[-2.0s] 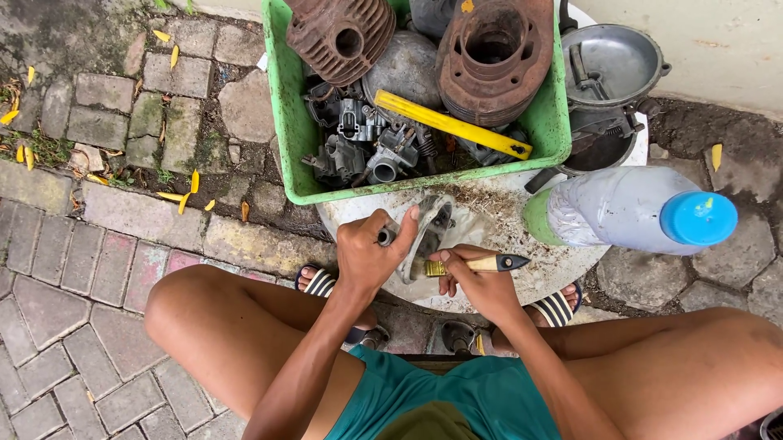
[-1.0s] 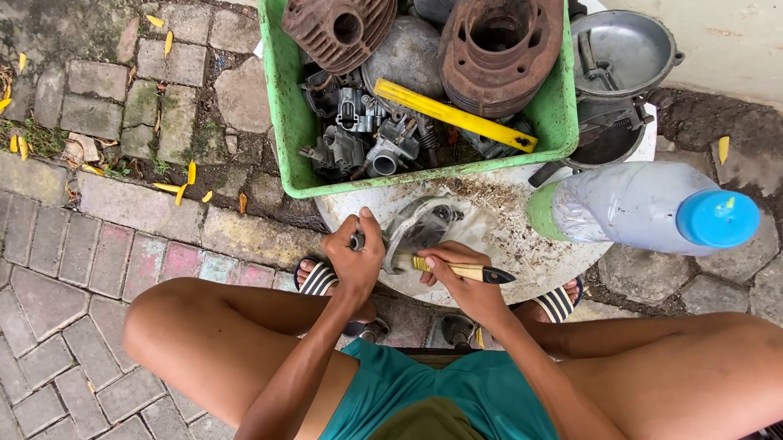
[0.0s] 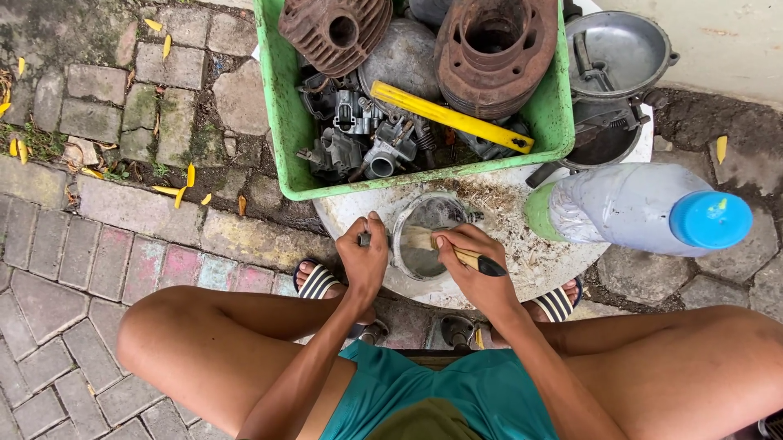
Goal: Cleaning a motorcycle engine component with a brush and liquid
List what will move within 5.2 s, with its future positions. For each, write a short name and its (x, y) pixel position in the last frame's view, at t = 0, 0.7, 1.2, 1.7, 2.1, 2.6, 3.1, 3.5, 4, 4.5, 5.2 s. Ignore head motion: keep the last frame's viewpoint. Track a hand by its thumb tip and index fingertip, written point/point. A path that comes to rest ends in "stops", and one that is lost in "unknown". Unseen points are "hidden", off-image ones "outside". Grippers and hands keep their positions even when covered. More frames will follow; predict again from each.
wooden paintbrush with black tip: (458, 252) (475, 257) (483, 250) (472, 268) (485, 245) (457, 250) (438, 259) (449, 240) (437, 251) (445, 252) (464, 241)
left hand: (378, 210)/(386, 243) (382, 217)/(389, 252) (380, 221)/(386, 255) (382, 223)/(388, 256) (382, 218)/(390, 253) (399, 237)/(383, 265) (399, 256)/(390, 261) (393, 249)/(391, 265) (395, 247)/(392, 269) (395, 247)/(388, 257) (397, 247)/(387, 257)
right hand: (442, 240)/(431, 236) (451, 251)/(438, 248) (470, 242)/(460, 237) (449, 269)/(438, 267) (468, 231)/(459, 222) (438, 256)/(430, 236) (423, 261)/(413, 251) (433, 237)/(428, 223) (417, 253)/(405, 242) (430, 248)/(422, 254) (448, 233)/(437, 232)

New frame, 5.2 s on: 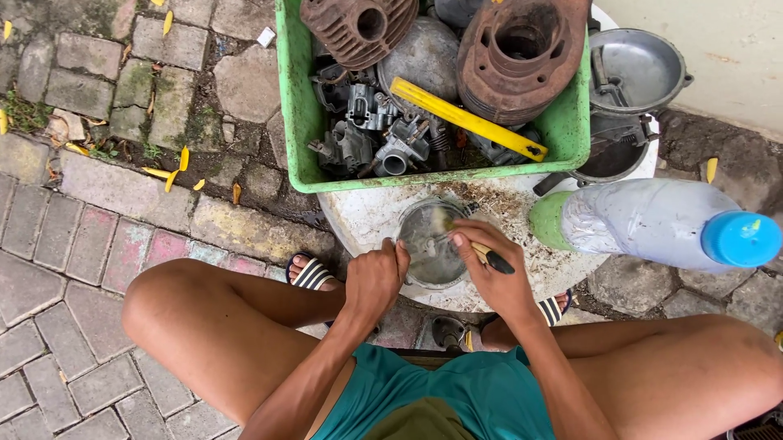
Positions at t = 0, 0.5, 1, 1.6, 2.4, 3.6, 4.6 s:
round grey metal engine cover: (436, 243) (436, 242) (441, 243) (437, 244) (438, 245) (433, 221) (432, 261)
wooden paintbrush with black tip: (475, 244) (479, 248) (485, 248) (471, 256) (487, 253) (529, 250) (503, 269)
left hand: (403, 247)/(391, 256) (404, 246)/(393, 260) (409, 249)/(393, 250) (410, 245)/(391, 238) (423, 257)/(399, 248) (427, 243)/(408, 215) (445, 308)/(389, 265)
right hand: (459, 236)/(448, 234) (460, 238)/(454, 243) (473, 237)/(465, 240) (462, 261)/(451, 258) (474, 246)/(465, 244) (507, 232)/(500, 231) (486, 262)/(478, 251)

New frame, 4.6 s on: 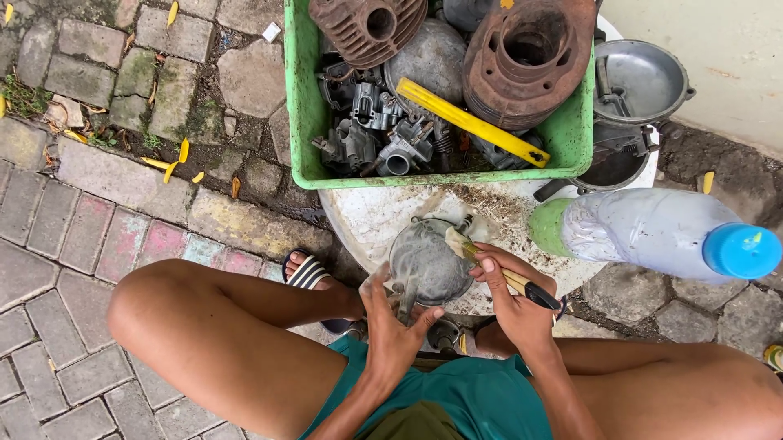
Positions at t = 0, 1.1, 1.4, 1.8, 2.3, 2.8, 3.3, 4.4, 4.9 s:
round grey metal engine cover: (431, 262) (447, 239) (443, 231) (442, 234) (432, 236) (435, 241) (438, 242) (429, 234) (429, 233)
wooden paintbrush with black tip: (502, 271) (482, 303) (471, 309) (478, 291) (521, 256) (511, 257) (534, 255) (445, 337) (483, 317)
left hand: (442, 308)/(387, 264) (431, 271)/(420, 225) (425, 269)/(413, 217) (417, 267)/(408, 216) (422, 263)/(399, 223) (428, 268)/(406, 227) (430, 267)/(407, 229) (390, 237)/(394, 224) (389, 242)/(393, 227)
right hand: (485, 264)/(477, 253) (464, 299)/(456, 295) (449, 305)/(440, 298) (463, 286)/(452, 283) (521, 248)/(507, 237) (517, 250)/(498, 242) (535, 245)/(522, 234) (429, 333)/(417, 323) (471, 313)/(462, 301)

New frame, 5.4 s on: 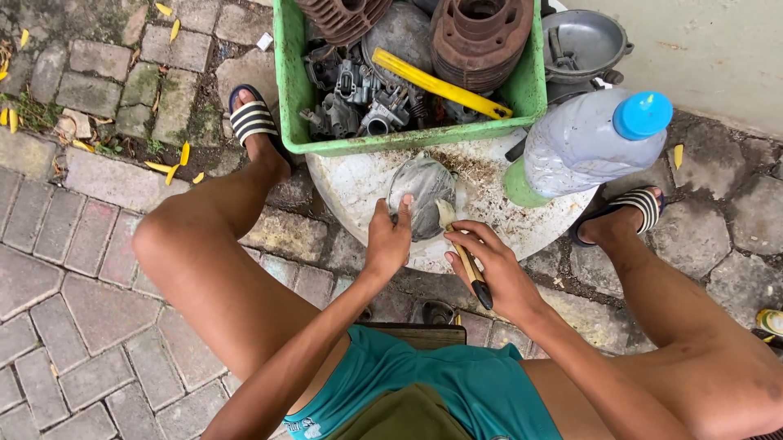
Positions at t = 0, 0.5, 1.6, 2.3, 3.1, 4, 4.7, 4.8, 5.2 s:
round grey metal engine cover: (422, 198) (432, 187) (427, 192) (432, 191) (442, 194) (444, 198) (441, 197) (441, 193) (440, 191)
wooden paintbrush with black tip: (466, 257) (462, 249) (451, 265) (486, 212) (487, 218) (468, 248) (476, 243) (475, 253) (469, 263)
left hand: (405, 201)/(394, 208) (390, 188)/(417, 205) (394, 183)/(404, 209) (397, 179)/(403, 183) (399, 194)/(437, 216) (377, 207)/(411, 204) (364, 202)/(402, 199) (369, 198)/(405, 196) (371, 190)/(399, 191)
right hand: (450, 258)/(443, 237) (444, 242)/(430, 225) (430, 258)/(420, 243) (476, 201)/(470, 188) (472, 209)/(468, 191) (450, 230)/(431, 234) (467, 223)/(449, 226) (460, 237)/(452, 234) (450, 247)/(440, 245)

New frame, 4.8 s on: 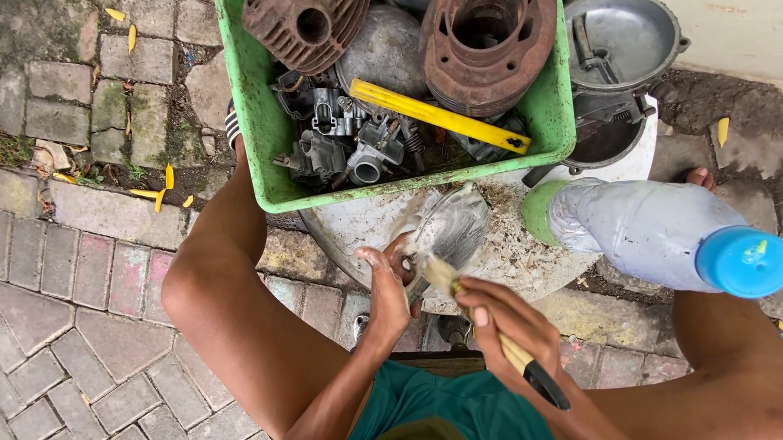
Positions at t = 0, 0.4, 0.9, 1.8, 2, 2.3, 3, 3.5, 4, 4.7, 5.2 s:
wooden paintbrush with black tip: (494, 330) (488, 343) (499, 328) (513, 313) (515, 300) (517, 285) (524, 277) (531, 266) (513, 272) (517, 270) (499, 287)
left hand: (364, 255)/(408, 231) (365, 251)/(401, 227) (386, 269)/(414, 239) (436, 274)/(403, 230) (432, 271)/(403, 229) (451, 275)/(424, 232) (435, 281)/(407, 227) (432, 278)/(398, 224) (429, 277)/(399, 227) (427, 270)/(393, 227) (414, 270)/(391, 222)
right hand: (475, 312)/(465, 302) (465, 324)/(452, 316) (476, 305)/(457, 298) (492, 296)/(476, 278) (503, 286)/(480, 270) (504, 274)/(490, 248) (521, 264)/(497, 249) (542, 252)/(514, 237) (515, 262)/(500, 238) (519, 253)/(499, 239) (486, 277)/(471, 261)

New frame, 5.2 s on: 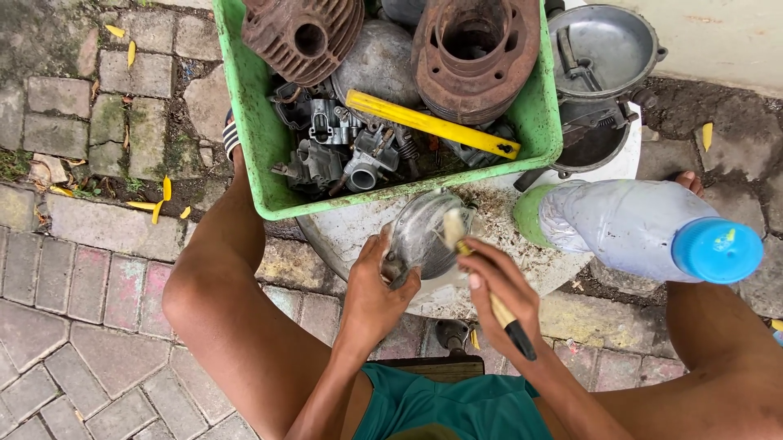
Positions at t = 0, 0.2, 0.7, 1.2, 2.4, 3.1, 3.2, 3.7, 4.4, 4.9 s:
wooden paintbrush with black tip: (489, 286) (494, 285) (508, 265) (514, 272) (501, 281) (508, 279) (497, 283) (493, 304) (507, 285) (523, 287)
left hand: (407, 272)/(383, 226) (398, 274)/(377, 230) (401, 276)/(382, 224) (399, 279)/(379, 227) (396, 271)/(373, 225) (409, 257)/(366, 228) (409, 259)/(368, 231) (415, 260)/(375, 238) (412, 254)/(378, 254) (410, 258)/(377, 253)
right hand: (476, 277)/(462, 262) (488, 269)/(469, 255) (513, 252)/(489, 239) (509, 254)/(488, 246) (496, 262)/(479, 258) (495, 261)/(484, 250) (487, 265)/(480, 257) (482, 281)/(469, 279) (493, 272)/(479, 263) (512, 266)/(493, 263)

